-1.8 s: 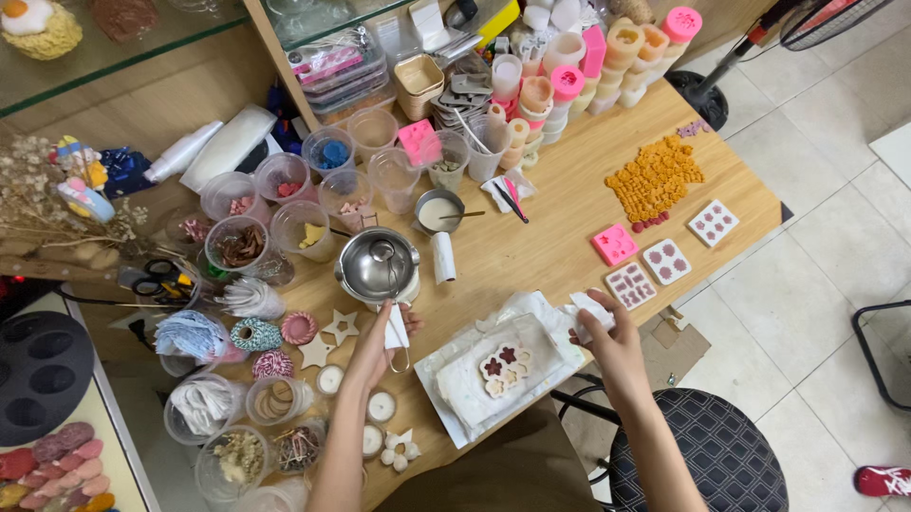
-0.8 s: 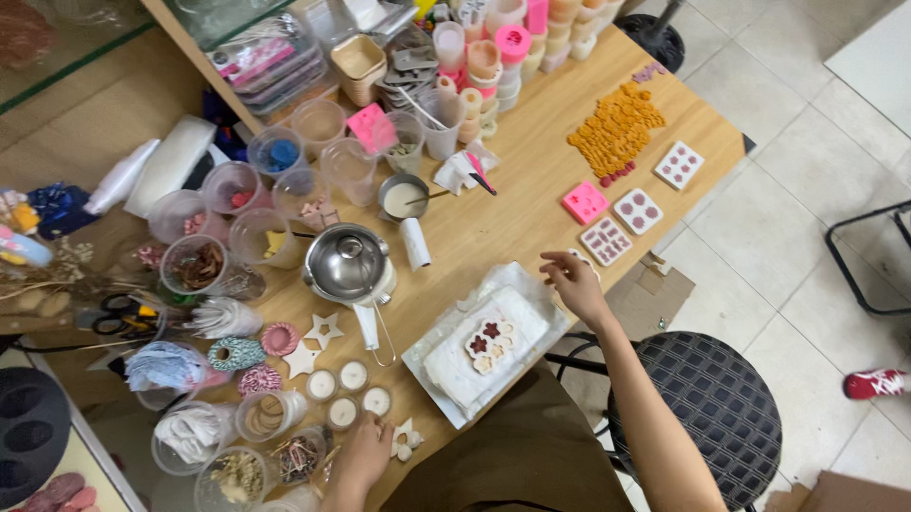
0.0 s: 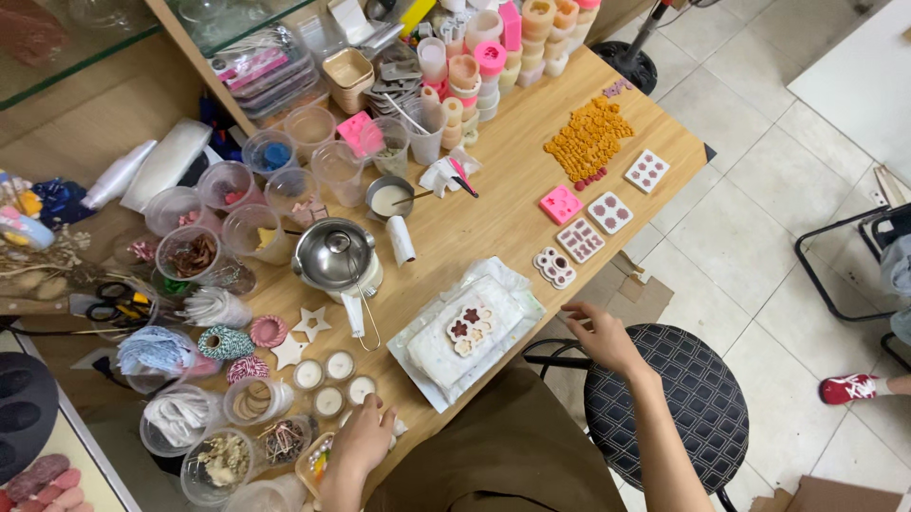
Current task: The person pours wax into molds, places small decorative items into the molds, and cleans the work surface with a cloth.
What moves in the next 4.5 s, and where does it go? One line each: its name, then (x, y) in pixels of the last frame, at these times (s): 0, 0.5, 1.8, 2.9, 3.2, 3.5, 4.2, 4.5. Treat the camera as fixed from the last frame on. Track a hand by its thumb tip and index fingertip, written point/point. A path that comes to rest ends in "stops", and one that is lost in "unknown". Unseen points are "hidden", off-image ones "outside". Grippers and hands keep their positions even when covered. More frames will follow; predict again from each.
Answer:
steel melting pot with wire handle: (333, 255) (333, 255) (311, 298) (258, 390) (257, 383) (313, 303) (354, 198) (344, 204)
small grey saucepan of white wax: (390, 198) (390, 198) (385, 212) (332, 269) (341, 253) (403, 208) (453, 190) (470, 172)
left hand: (392, 408)/(375, 405) (341, 376)/(345, 374) (349, 338)/(361, 347) (322, 427)/(347, 437) (323, 414)/(344, 425) (361, 348)/(371, 356) (424, 227)/(414, 242) (414, 233)/(403, 244)
right hand: (570, 322)/(566, 307) (559, 299)/(559, 280) (402, 257)/(400, 256) (357, 321)/(357, 323) (377, 302)/(370, 304) (440, 258)/(432, 260) (505, 248)/(492, 249) (525, 232)/(510, 234)

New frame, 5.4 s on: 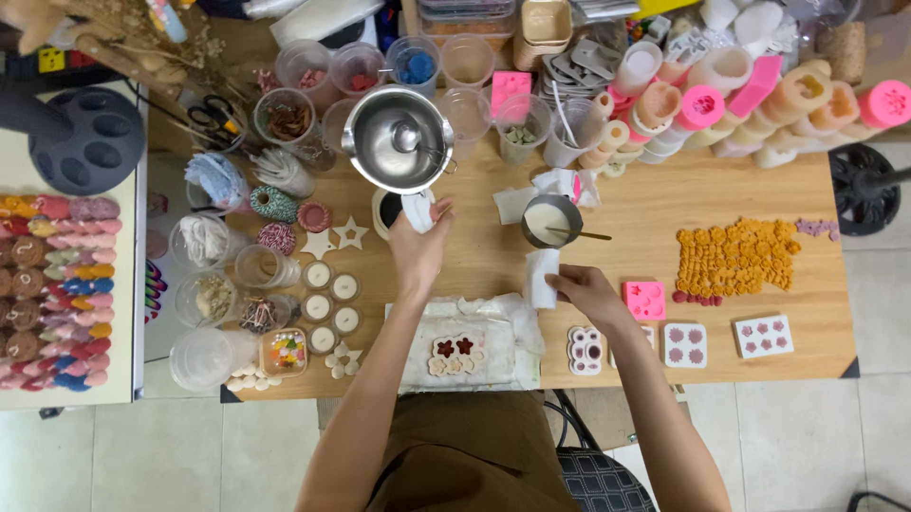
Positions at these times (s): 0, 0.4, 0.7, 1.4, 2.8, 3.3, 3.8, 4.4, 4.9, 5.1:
steel melting pot with wire handle: (399, 138) (344, 194) (394, 227) (487, 216) (236, 333) (241, 342) (242, 351) (274, 348) (494, 257) (523, 217)
small grey saucepan of white wax: (551, 222) (527, 216) (510, 214) (609, 232) (381, 215) (400, 209) stops
folded square white tissue: (512, 203) (512, 203) (512, 203) (512, 203) (512, 203) (512, 203) (512, 203) (512, 203) (501, 199) (522, 172)
left hand: (451, 211)/(442, 212) (396, 281)/(376, 295) (425, 304)/(412, 311) (480, 284)/(468, 288) (298, 395)/(296, 409) (299, 403)/(297, 416) (301, 414)/(297, 425) (322, 426)/(318, 440) (493, 340)/(488, 344) (526, 283)/(519, 292)
right hand: (549, 278)/(543, 273) (529, 266)/(527, 265) (521, 265)/(517, 262) (576, 274)/(570, 277) (405, 259)/(400, 267) (416, 253)/(427, 255) (412, 249)/(417, 253) (481, 230)/(480, 197) (507, 232)/(516, 207) (544, 249)/(552, 231)

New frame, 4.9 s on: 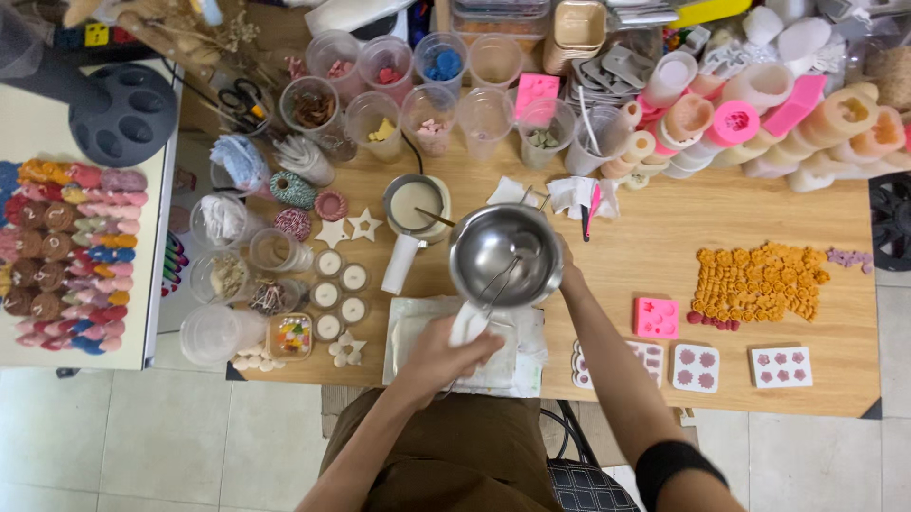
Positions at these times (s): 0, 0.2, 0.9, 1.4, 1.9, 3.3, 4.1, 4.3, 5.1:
steel melting pot with wire handle: (505, 256) (540, 218) (536, 193) (542, 196) (525, 194) stops
scalloped white flower mold: (462, 353) (462, 353) (462, 353) (462, 353) (466, 354) (467, 361) (570, 306) (601, 284) (650, 252)
left hand: (498, 340)/(493, 343) (537, 286)/(530, 294) (522, 247)/(510, 247) (524, 255)/(492, 216) (507, 287)/(507, 239) (359, 365)/(374, 336) (399, 347)/(414, 317) (414, 338)/(428, 307) (445, 337)/(444, 309)
right hand: (523, 234)/(534, 209) (559, 253)/(569, 236) (596, 357)/(594, 337) (501, 382)/(501, 329) (472, 378)/(472, 325) (456, 386)/(469, 342) (561, 334)/(580, 291) (593, 311)/(612, 271) (648, 272)/(654, 237)

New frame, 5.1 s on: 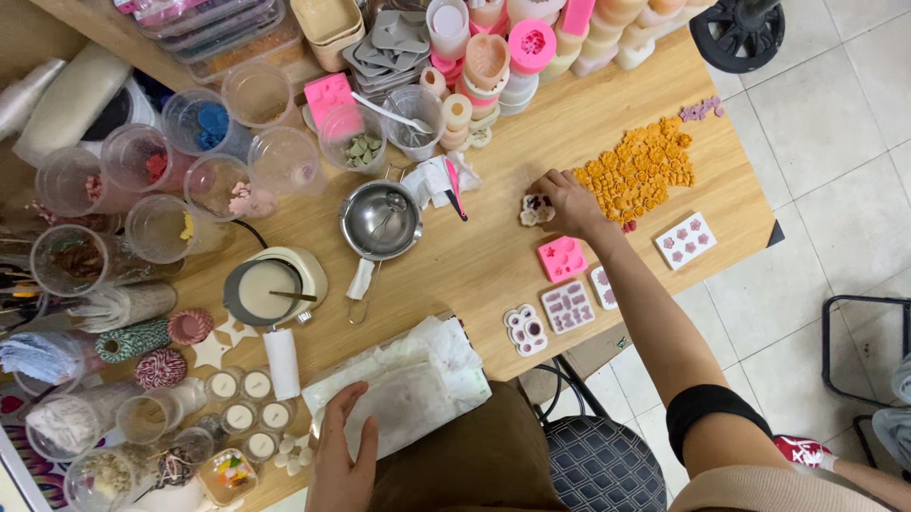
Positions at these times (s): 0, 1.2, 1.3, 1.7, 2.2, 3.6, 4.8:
scalloped white flower mold: (537, 209) (536, 228) stops
rectangular white six-flower mold: (685, 240) (685, 240) (685, 240) (685, 240) (685, 240) (685, 240) (530, 327)
left hand: (372, 419)/(359, 388) (426, 427)/(414, 397) (430, 435)/(419, 406) (411, 469)/(408, 441) (362, 497)/(371, 497) (356, 371)/(345, 347) (483, 358)/(494, 328)
right hand: (544, 229)/(533, 194) (527, 240)/(515, 207) (520, 250)/(508, 219) (493, 322)/(487, 292) (609, 447)/(628, 420) (629, 321)/(673, 285) (515, 404)/(562, 294)

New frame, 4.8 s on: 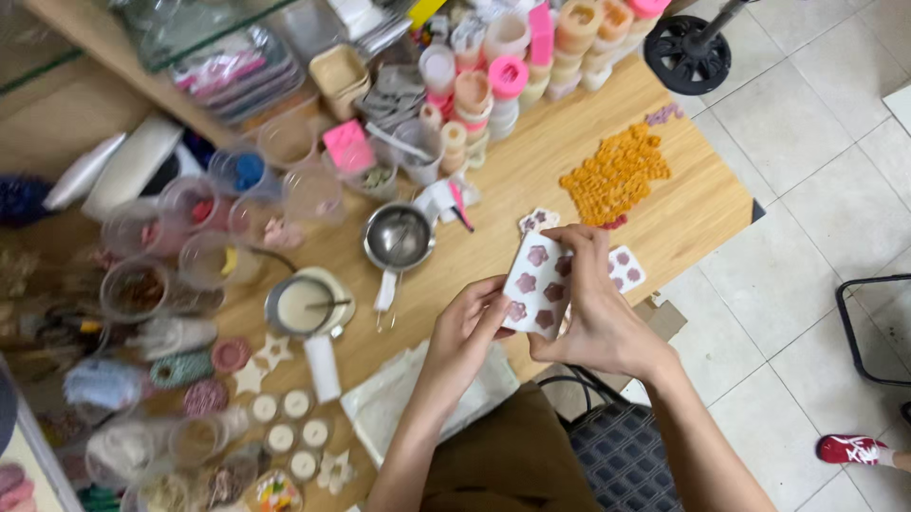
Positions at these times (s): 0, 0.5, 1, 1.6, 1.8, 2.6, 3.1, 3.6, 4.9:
rectangular white six-flower mold: (539, 286) (478, 387) (459, 440) (455, 462) (498, 413) (657, 245) (657, 246) (651, 239) (660, 248)
left hand: (502, 304)/(508, 285) (461, 393)/(459, 381) (425, 431)/(430, 421) (422, 427)/(427, 426) (399, 433)/(403, 418) (445, 392)/(449, 375) (457, 374)/(463, 361) (450, 377)/(453, 362) (440, 394)/(443, 378)
right hand: (536, 335)/(555, 230) (466, 464)/(481, 329) (458, 401)/(450, 376) (467, 408)/(450, 401) (531, 380)/(511, 381) (679, 261)/(669, 240) (660, 272)/(664, 268) (652, 240)/(654, 233) (599, 310)/(606, 297)

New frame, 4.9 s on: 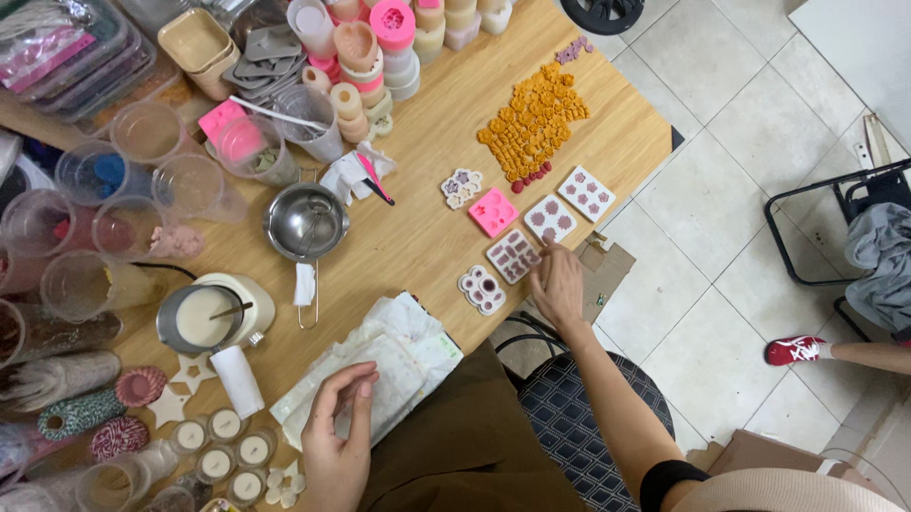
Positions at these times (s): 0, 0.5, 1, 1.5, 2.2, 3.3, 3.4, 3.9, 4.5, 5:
left hand: (365, 387)/(367, 370) (354, 409)/(356, 393) (335, 432)/(338, 414) (330, 430)/(333, 412) (338, 429)/(341, 411) (349, 425)/(354, 407) (350, 425)/(353, 407) (351, 430)/(354, 412) (374, 423)/(382, 406) (347, 422)/(352, 407)
right hand: (537, 267)/(542, 253) (509, 277)/(520, 239) (506, 253)/(513, 215) (526, 302)/(523, 287) (519, 311)/(521, 269) (526, 280)/(536, 249) (524, 274)/(532, 240) (539, 280)/(552, 261) (545, 329)/(547, 322) (485, 237)/(484, 235)

